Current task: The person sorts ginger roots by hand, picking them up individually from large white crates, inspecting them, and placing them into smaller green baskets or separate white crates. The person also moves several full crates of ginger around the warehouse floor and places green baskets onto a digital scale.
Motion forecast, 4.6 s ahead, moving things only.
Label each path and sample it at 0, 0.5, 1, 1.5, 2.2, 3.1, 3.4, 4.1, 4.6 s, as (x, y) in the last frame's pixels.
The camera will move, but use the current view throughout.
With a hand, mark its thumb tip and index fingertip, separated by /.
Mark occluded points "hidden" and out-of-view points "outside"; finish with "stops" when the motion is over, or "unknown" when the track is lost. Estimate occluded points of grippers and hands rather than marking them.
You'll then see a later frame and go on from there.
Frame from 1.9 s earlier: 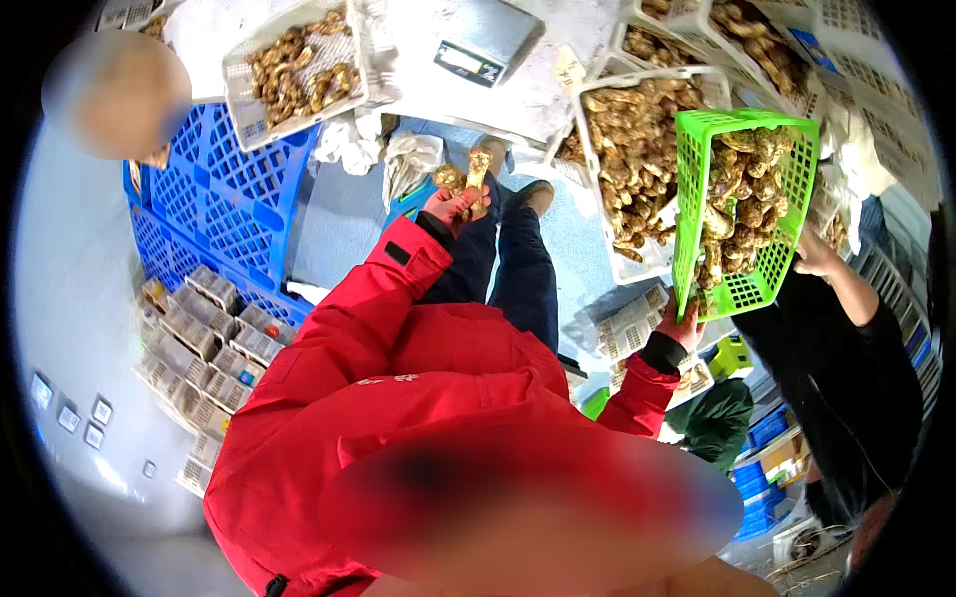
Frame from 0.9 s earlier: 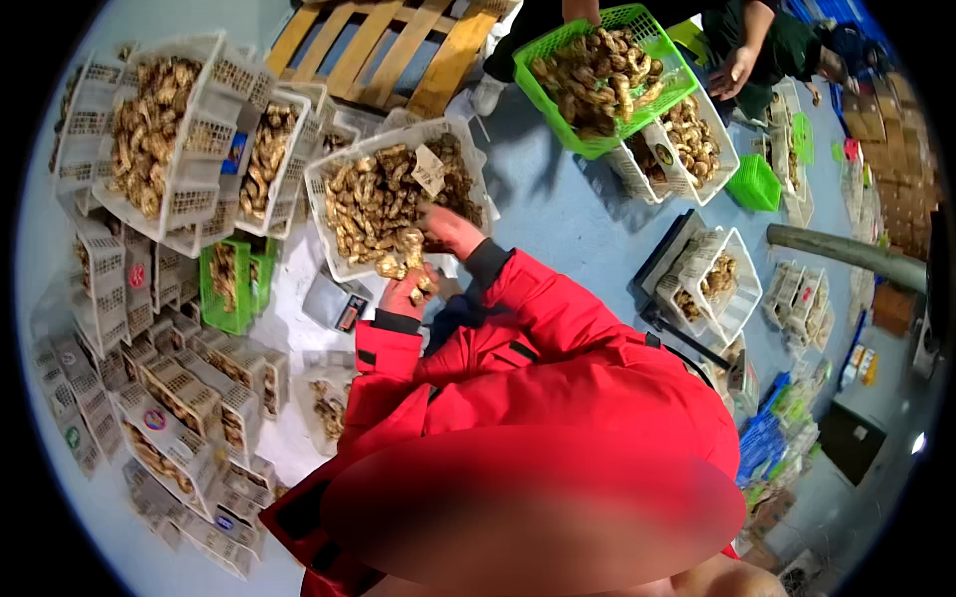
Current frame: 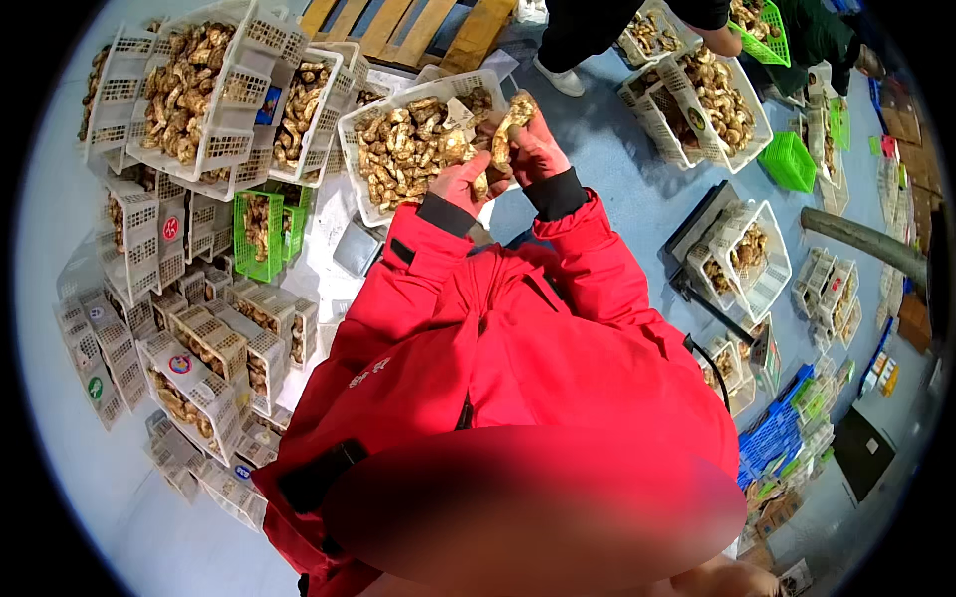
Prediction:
green plastic basket: (789, 160) (789, 160) (789, 160) (789, 160) (789, 160) (781, 168) (780, 169) (743, 170) (748, 166)
green plastic basket: hidden hidden hidden hidden (825, 171) (792, 163) (790, 163) (751, 168) (753, 166)
handful of ginger roots: (488, 145) (619, 141) (730, 175) (761, 127) (793, 115) (768, 127) (761, 127) (756, 134) (736, 150)
left hand: (496, 171)/(502, 161) (615, 146)/(634, 154) (727, 172)/(727, 185) (764, 131)/(763, 142) (797, 120)/(793, 118) (772, 139)/(770, 140) (766, 142)/(765, 141) (761, 144)/(756, 142) (743, 160)/(736, 157)
right hand: (521, 129)/(520, 94) (672, 130)/(650, 111) (754, 184)/(751, 170) (797, 176)/(787, 165) (795, 196)/(791, 193) (776, 165)/(770, 173) (777, 168)/(771, 171) (752, 202)/(750, 207) (752, 188)/(754, 194)

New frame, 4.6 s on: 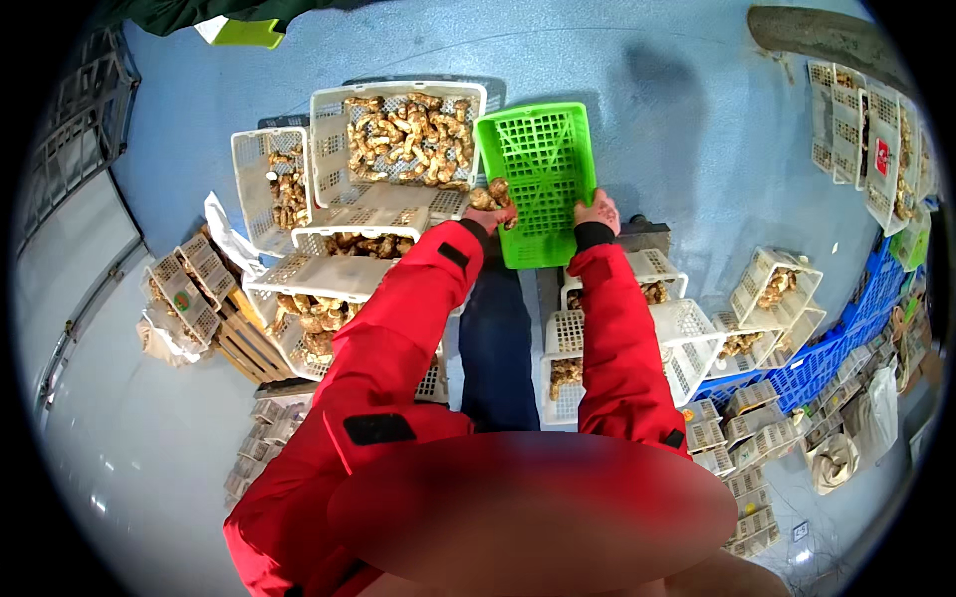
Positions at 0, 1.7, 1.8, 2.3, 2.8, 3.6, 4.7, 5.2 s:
green plastic basket: (538, 182) (312, 375) (304, 400) (342, 482) (390, 529) (409, 486) (392, 466) (392, 466)
green plastic basket: (538, 188) (577, 130) stops
handful of ginger roots: (490, 199) (368, 479) (367, 489) (416, 508) (430, 496) (436, 478) (409, 478) (394, 487)
left hand: (512, 206)/(507, 195) (374, 480)/(374, 474) (373, 489)/(373, 483) (412, 508)/(409, 499) (434, 498)/(431, 494) (429, 472)/(432, 472) (406, 479)/(404, 474) (391, 490)/(390, 484)
right hand: (580, 202)/(595, 198) (395, 367)/(388, 352) (364, 392)/(358, 377) (350, 467)/(349, 459) (382, 509)/(378, 501) (367, 464)/(368, 457) (398, 490)/(394, 482) (391, 486)/(387, 480)

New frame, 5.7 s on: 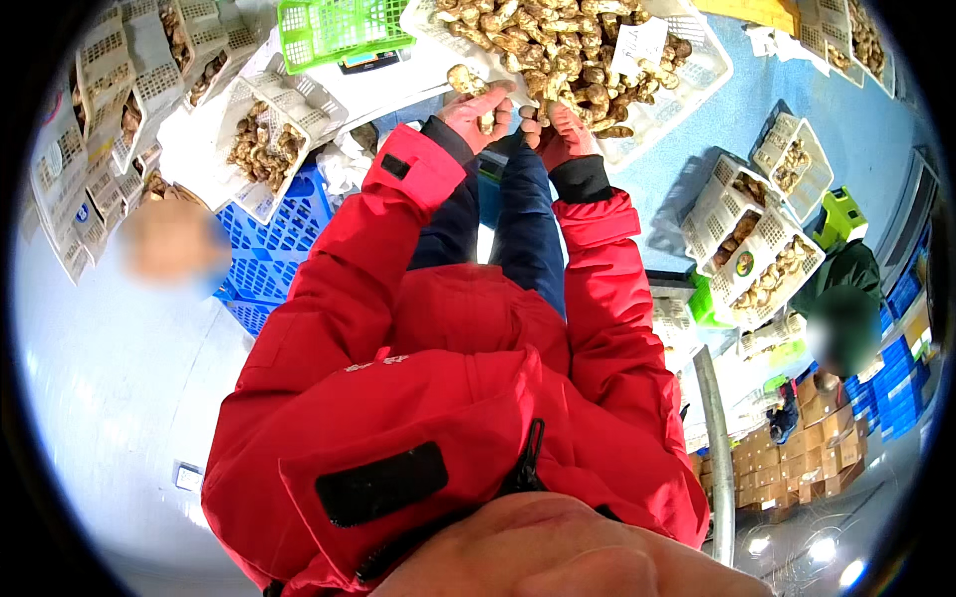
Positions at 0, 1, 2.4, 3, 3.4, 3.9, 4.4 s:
handful of ginger roots: (475, 91) (452, 62) hidden hidden hidden hidden hidden
left hand: (495, 99)/(507, 88) (450, 68)/(461, 66) (479, 68)/(483, 63) (446, 54)/(454, 54) unknown
right hand: (546, 113)/(535, 105) (542, 28)/(557, 8) outside (578, 25)/(590, 24) unknown

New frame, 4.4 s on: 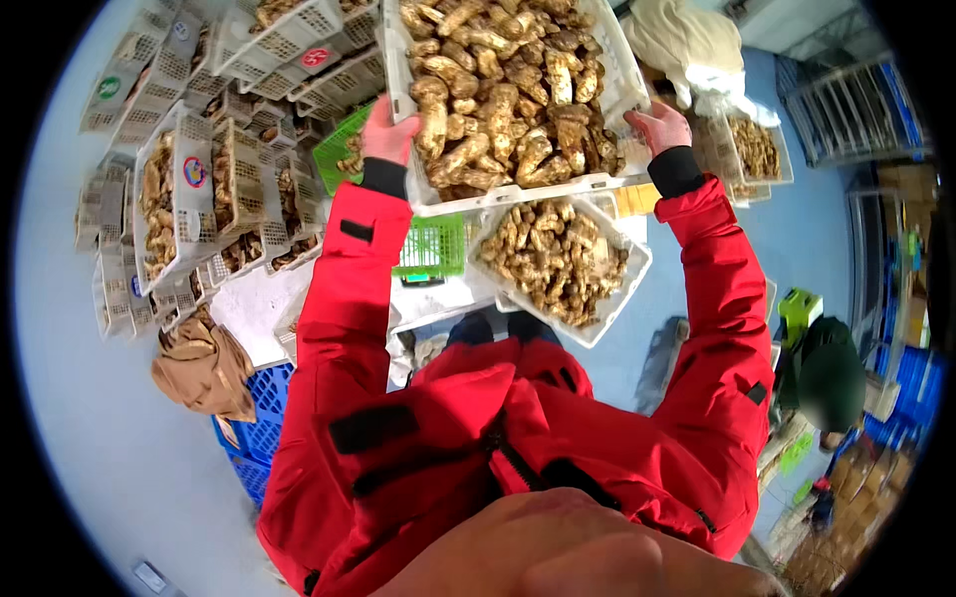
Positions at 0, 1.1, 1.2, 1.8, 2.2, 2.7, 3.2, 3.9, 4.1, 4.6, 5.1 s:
large white crate of ginger: (511, 82) (571, 269) stops
pale ginger root with round brown cap: hidden hidden hidden (506, 282) (508, 276) (496, 277) (507, 279) (510, 271) (495, 264) (480, 282) (490, 281)
small ginger root with brown cap: hidden hidden hidden hidden hidden hidden hidden hidden hidden (522, 298) (503, 291)
left hand: (416, 118)/(403, 90) (493, 268)/(492, 243) (494, 268)/(491, 244) (521, 291)/(526, 282) (509, 272)/(517, 272) (495, 284)/(500, 281) (504, 284)/(509, 292) (495, 282)/(503, 277) (476, 279)/(483, 270) (465, 292)/(475, 296) (483, 298)/(496, 304)
right hand: (632, 116)/(639, 121) (597, 349)/(598, 351) (603, 343)/(613, 341) (564, 262)/(577, 256) (540, 313)/(533, 303) (545, 285)/(561, 279) (589, 287)/(606, 280) (548, 299)/(561, 303) (562, 300)/(568, 304) (518, 314)/(514, 316) (506, 310)/(488, 315)

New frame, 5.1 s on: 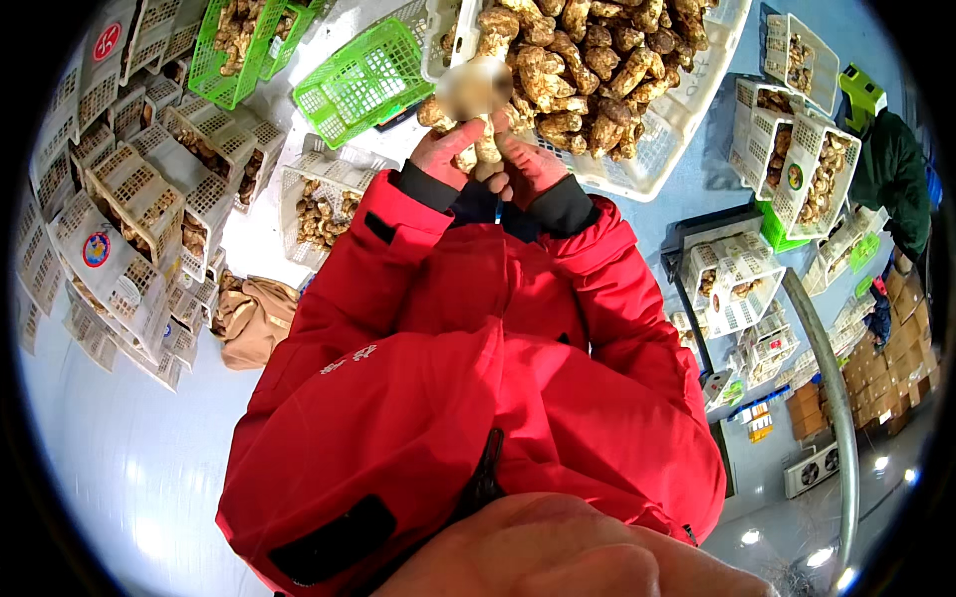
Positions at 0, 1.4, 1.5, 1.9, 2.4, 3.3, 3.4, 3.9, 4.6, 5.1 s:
pale ginger root with round brown cap: (450, 131) (353, 89) (354, 76) stops
small ginger root with brown cap: (485, 134) (370, 84) (398, 62) stops
small ginger root with brown cap: hidden hidden hidden (495, 33) (514, 23) (362, 80) (371, 63) (383, 63) stops
thick ginger root: hidden hidden hidden hidden hidden (560, 49) (543, 52) (577, 88) (559, 103) (521, 91)
left hand: (469, 125)/(495, 124) (360, 93)/(363, 95) (350, 102)/(356, 103) (448, 53)/(466, 45) (523, 41)/(526, 25) (346, 94)/(356, 93) (355, 84)/(371, 73) (538, 66)/(549, 51) (544, 131)/(545, 112) (514, 106)/(525, 111)
right hand: (512, 134)/(487, 146) (542, 27)/outside (540, 38)/(534, 8) outside (538, 61)/(545, 36) (568, 77)/(580, 42) (555, 80)/(565, 46) (584, 125)/(594, 94) (623, 100)/(604, 92) (669, 152)/(627, 121)

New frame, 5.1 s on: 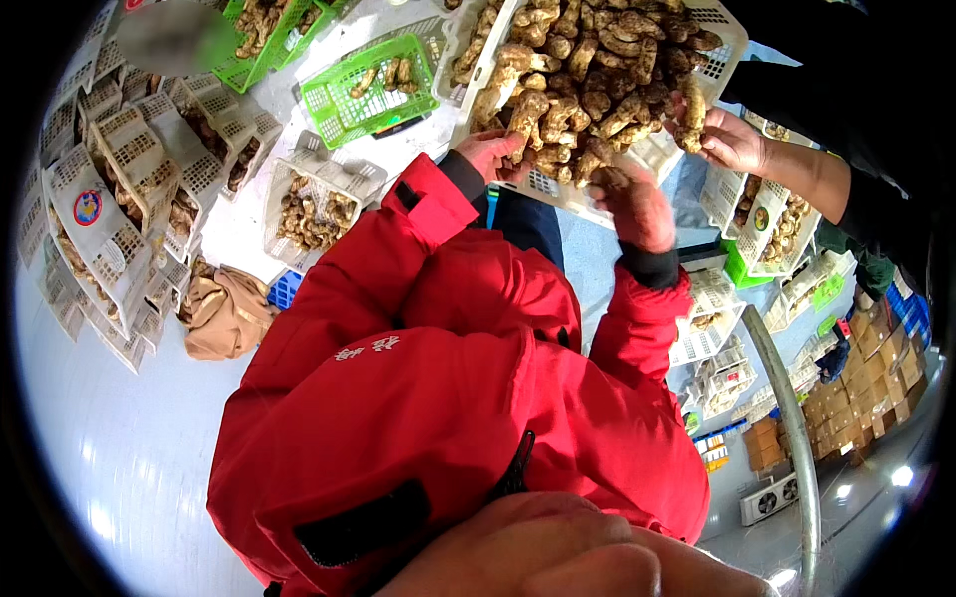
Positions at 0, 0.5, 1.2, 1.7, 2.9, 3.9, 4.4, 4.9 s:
thick ginger root: (524, 121) (541, 124) (542, 134) hidden hidden hidden hidden hidden
thick pale ginger root with brown cap: hidden hidden hidden hidden (555, 92) (601, 94) hidden hidden
knobby brown ginger root: hidden hidden hidden hidden hidden hidden (639, 133) (606, 131)
left hand: (517, 133)/(524, 139) (526, 153)/(535, 149) (522, 160)/(530, 151) (590, 107)/(623, 144) (539, 101)/(555, 98) (587, 103)/(585, 95) (517, 75)/(531, 78) (539, 124)/(549, 125)
right hand: (647, 188)/(615, 159) (596, 156)/(590, 141) (601, 50)/(611, 34) (607, 55)/(610, 44) (605, 128)/(601, 113) (642, 91)/(622, 72) (642, 134)/(668, 118) (614, 158)/(639, 134)

